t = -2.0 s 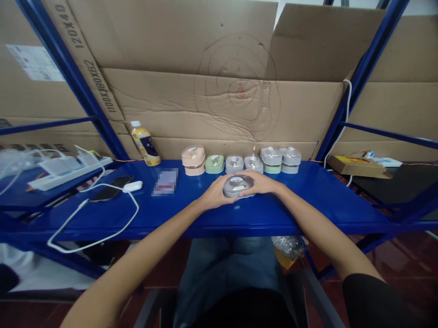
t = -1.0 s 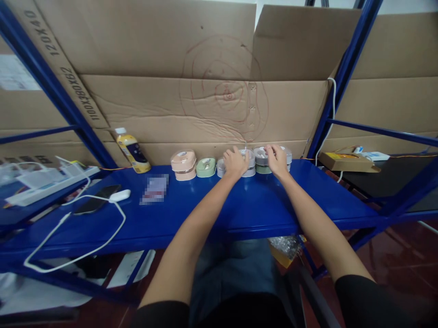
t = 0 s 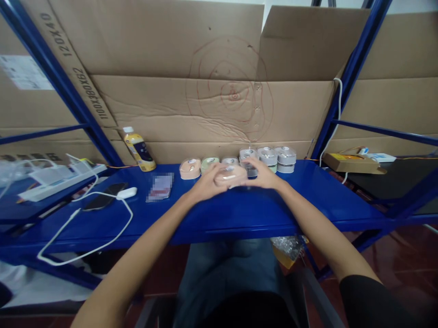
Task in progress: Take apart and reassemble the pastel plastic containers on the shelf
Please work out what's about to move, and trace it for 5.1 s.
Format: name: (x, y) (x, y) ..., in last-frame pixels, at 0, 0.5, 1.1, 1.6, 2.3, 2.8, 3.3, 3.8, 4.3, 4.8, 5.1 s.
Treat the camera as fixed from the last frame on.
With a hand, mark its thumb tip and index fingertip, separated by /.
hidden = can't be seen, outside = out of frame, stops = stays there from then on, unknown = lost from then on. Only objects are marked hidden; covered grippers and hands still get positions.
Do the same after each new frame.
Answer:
peach plastic container: (231, 177) (233, 189) (230, 184) (235, 188) (235, 190) (223, 153) (230, 157) stops
green plastic container: (209, 164) (209, 164) (209, 164) (209, 164) (209, 164) (209, 164) (205, 169) (212, 174) (229, 190) (229, 183) (214, 168)
left hand: (227, 184)/(228, 167) (230, 200)/(235, 178) (226, 190)/(228, 179) (235, 203)/(230, 170) (236, 203)/(233, 177) (229, 161)/(214, 152) (222, 154)/(219, 153) (220, 182)/(215, 176) (230, 205)/(230, 177) (225, 191)/(229, 184) (214, 179)/(215, 172)
right hand: (241, 183)/(240, 164) (243, 182)/(242, 167) (249, 171)/(250, 152) (236, 199)/(227, 177) (236, 204)/(227, 181) (263, 150)/(257, 153) (261, 151)/(256, 155) (257, 154)/(254, 158) (231, 206)/(224, 179) (248, 168)/(250, 157) (248, 167)/(249, 154)

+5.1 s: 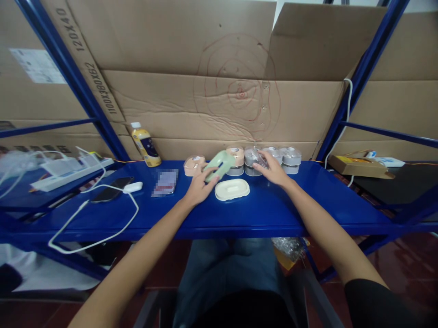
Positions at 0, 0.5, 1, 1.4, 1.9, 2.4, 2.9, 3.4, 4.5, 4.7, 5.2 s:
peach plastic container: (194, 165) (194, 165) (194, 165) (194, 165) (194, 165) (194, 165) (194, 165) (195, 164) (236, 189) stops
green plastic container: (220, 166) (234, 187) (235, 188) (235, 189) (233, 191) (214, 191) (216, 166) stops
left hand: (218, 177)/(219, 170) (236, 199)/(227, 169) (237, 202)/(231, 169) (237, 203)/(235, 171) (234, 206)/(234, 176) (216, 205)/(217, 189) (212, 171)/(218, 165) (204, 168)/(195, 161) (235, 200)/(239, 184) (234, 192)/(238, 184) (235, 194)/(236, 180)
right hand: (252, 166)/(254, 153) (237, 197)/(229, 174) (238, 197)/(229, 176) (238, 199)/(229, 176) (237, 203)/(228, 180) (231, 190)/(228, 176) (240, 177)/(239, 171) (239, 177)/(238, 172) (248, 176)/(249, 162) (252, 168)/(255, 157) (248, 173)/(249, 158)

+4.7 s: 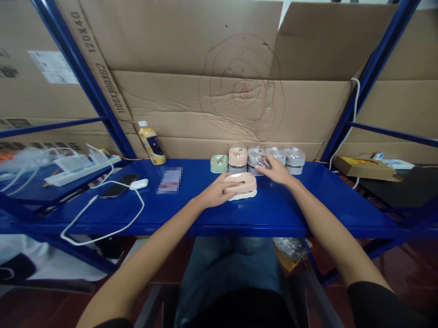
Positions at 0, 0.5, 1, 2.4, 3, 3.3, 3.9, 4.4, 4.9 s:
grey plastic container: (255, 153) (255, 153) (255, 153) (255, 153) (237, 158) stops
peach plastic container: (237, 156) (237, 156) (237, 156) (237, 156) (217, 157) stops
peach plastic container: (240, 184) (240, 185) (240, 187) (217, 154) (200, 155) stops
green plastic container: (219, 164) (219, 164) (219, 164) (219, 169) (202, 169) (197, 169) stops
grey plastic container: (237, 169) (237, 169) (237, 169) (237, 169) (217, 171) stops
grey plastic container: (254, 171) (254, 171) (254, 171) (254, 171) (237, 172) stops
grey plastic container: (276, 153) (276, 153) (276, 153) (276, 153) (256, 156) stops
green plastic container: (274, 169) (274, 169) (274, 169) (274, 169) (256, 170) stops
grey plastic container: (295, 156) (295, 156) (295, 156) (289, 156) (275, 155) (275, 155) (240, 180) (242, 187) (242, 178)
grey plastic container: (294, 169) (294, 169) (294, 169) (289, 169) (272, 170) (272, 165) stops
left hand: (237, 191)/(241, 183) (238, 193)/(239, 179) (240, 201)/(235, 169) (215, 153)/(208, 150) (197, 154)/(189, 150) (202, 152)/(192, 144) (238, 193)/(237, 168) (245, 204)/(241, 170) (237, 183)/(240, 179)
right hand: (255, 167)/(258, 156) (251, 172)/(252, 158) (238, 199)/(231, 175) (296, 151)/(292, 152) (268, 163)/(285, 148) (272, 162)/(283, 150) (255, 191)/(243, 170) (243, 200)/(236, 175) (257, 172)/(258, 157)

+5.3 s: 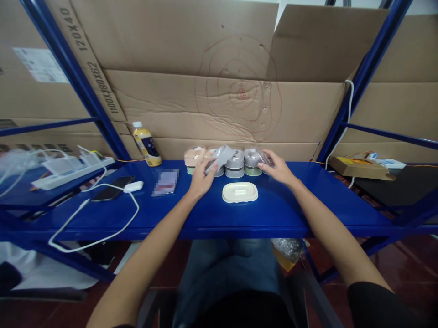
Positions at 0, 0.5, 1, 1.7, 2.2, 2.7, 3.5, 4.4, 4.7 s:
grey plastic container: (220, 159) (241, 189) (239, 189) (307, 172) (282, 163) (288, 165) stops
grey plastic container: (270, 166) (270, 166) (270, 166) (270, 166) (270, 166) (273, 182) (242, 190) (245, 191) (246, 191)
left hand: (218, 166)/(218, 161) (243, 202)/(239, 171) (244, 203)/(236, 171) (241, 197)/(240, 184) (241, 197)/(240, 186) (242, 197)/(240, 186) (242, 200)/(246, 191) (245, 208)/(242, 173) (243, 203)/(241, 176)
right hand: (257, 166)/(259, 153) (246, 191)/(240, 169) (242, 201)/(236, 177) (307, 163)/(317, 165) (278, 163)/(285, 153) (271, 182)/(281, 170) (258, 177)/(261, 160) (251, 204)/(239, 180) (248, 202)/(243, 179)

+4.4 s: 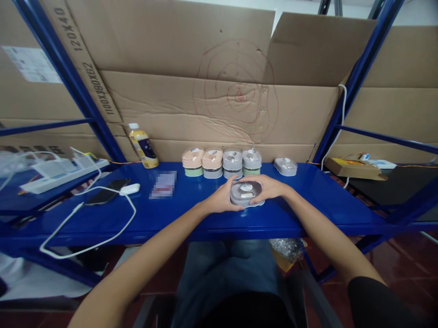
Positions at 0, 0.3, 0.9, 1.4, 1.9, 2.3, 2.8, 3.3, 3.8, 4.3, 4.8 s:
grey plastic container: (252, 159) (252, 159) (252, 159) (252, 159) (250, 157) (258, 151) (239, 191) (238, 191) (229, 169) (241, 190) (242, 190)
grey plastic container: (245, 192) (247, 192) (275, 188) (267, 166) stops
left hand: (243, 209)/(240, 175) (241, 204)/(240, 177) (238, 197)/(239, 183) (239, 197)/(240, 187) (239, 197)/(239, 189) (237, 192)/(235, 180) (238, 205)/(238, 177) (239, 203)/(239, 179) (226, 177)/(227, 172) (241, 205)/(239, 176) (243, 206)/(234, 168)
right hand: (250, 204)/(237, 181) (247, 203)/(241, 180) (281, 201)/(281, 181) (266, 174)/(273, 164) (245, 163)/(258, 154) (256, 157)/(266, 148) (249, 205)/(236, 181) (252, 179)/(249, 167) (260, 167)/(260, 159) (248, 191)/(243, 171) (245, 202)/(236, 178)

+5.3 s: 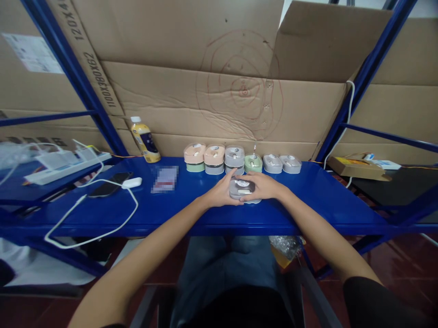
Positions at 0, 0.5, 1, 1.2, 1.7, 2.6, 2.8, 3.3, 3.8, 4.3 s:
grey plastic container: (242, 189) (268, 162) (289, 155) stops
green plastic container: (253, 163) (253, 163) (253, 163) (253, 163) (258, 178) (238, 169) (237, 173) (245, 187) (245, 188) (254, 187)
left hand: (243, 205)/(237, 167) (239, 189)/(233, 167) (237, 187)/(233, 168) (237, 187)/(233, 169) (239, 189)/(235, 170) (233, 177)/(236, 175) (236, 184)/(236, 178) (246, 204)/(237, 167) (245, 204)/(238, 166) (238, 190)/(238, 173)
right hand: (241, 202)/(234, 177) (268, 172)/(272, 152) (284, 154)/(300, 150) (269, 155)/(277, 147) (250, 179)/(261, 169) (262, 170)/(262, 156) (264, 168)/(266, 153) (252, 200)/(237, 176) (250, 200)/(235, 178) (258, 206)/(254, 177)

